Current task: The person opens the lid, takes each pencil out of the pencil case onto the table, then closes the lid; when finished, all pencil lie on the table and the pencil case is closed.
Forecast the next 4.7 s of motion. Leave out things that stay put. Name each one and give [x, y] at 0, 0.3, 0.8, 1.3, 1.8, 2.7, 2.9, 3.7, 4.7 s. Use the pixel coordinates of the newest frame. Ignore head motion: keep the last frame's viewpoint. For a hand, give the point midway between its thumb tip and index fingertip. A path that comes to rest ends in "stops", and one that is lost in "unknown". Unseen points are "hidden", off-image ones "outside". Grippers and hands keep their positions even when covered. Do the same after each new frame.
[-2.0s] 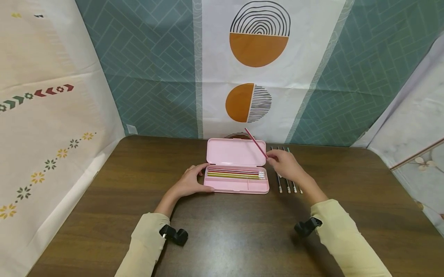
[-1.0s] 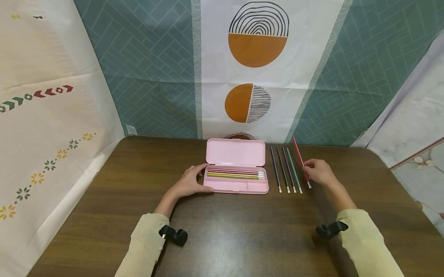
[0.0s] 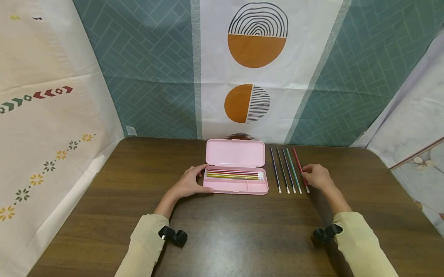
red pencil: [234, 169] [234, 169] [234, 169] [234, 169] [234, 169] [234, 170] [236, 165] [263, 149] [303, 164]
right hand: [302, 173] [302, 171] [290, 164] [255, 168] [240, 174] [240, 172] [241, 170] [263, 154] [301, 166]

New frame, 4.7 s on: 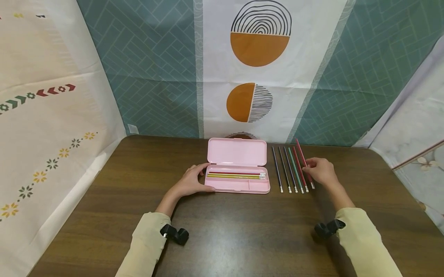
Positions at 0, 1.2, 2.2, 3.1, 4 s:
red pencil: [237, 173] [237, 173] [237, 173] [236, 173] [240, 161]
right hand: [303, 165] [308, 172] [269, 163] [238, 174] [242, 166]

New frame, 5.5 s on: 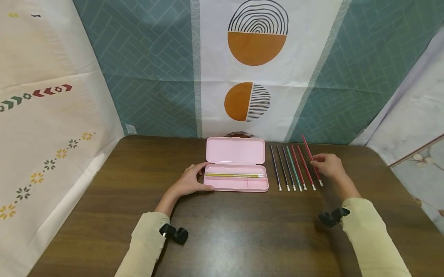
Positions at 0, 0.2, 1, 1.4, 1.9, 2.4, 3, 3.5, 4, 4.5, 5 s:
yellow pencil: [234, 175] [234, 175] [234, 175] [234, 175] [234, 175] [234, 175] [235, 173] [239, 160] [264, 144] [294, 144] [313, 155]
right hand: [311, 161] [313, 166] [311, 167] [310, 162] [275, 160] [242, 173] [240, 175] [243, 166] [264, 149] [292, 147] [312, 157]

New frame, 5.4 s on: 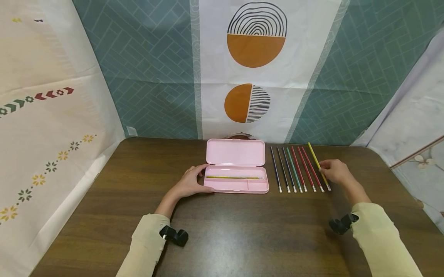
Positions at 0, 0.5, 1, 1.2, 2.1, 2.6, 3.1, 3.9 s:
right hand: [319, 167] [318, 170] [315, 164] [305, 162] [244, 171] [241, 177] stops

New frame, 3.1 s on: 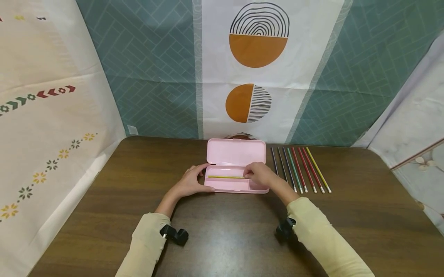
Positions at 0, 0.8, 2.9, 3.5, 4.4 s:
yellow pencil: [236, 178] [237, 176] [326, 169] [326, 169] [320, 158]
right hand: [243, 177] [242, 178] [327, 171] [327, 171] [291, 156]

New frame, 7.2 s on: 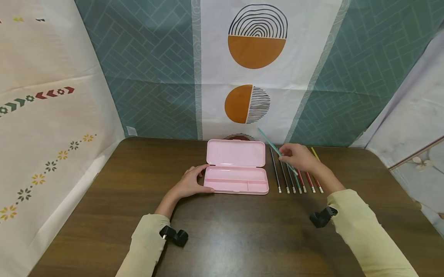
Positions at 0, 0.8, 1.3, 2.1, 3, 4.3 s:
teal pencil: [277, 151] [321, 159] [331, 170] stops
pink pencil case lid: [236, 153] [236, 153] [236, 153] [236, 153] [236, 153] [234, 167]
right hand: [278, 156] [320, 160] [332, 170] [326, 161] [263, 144] [258, 169]

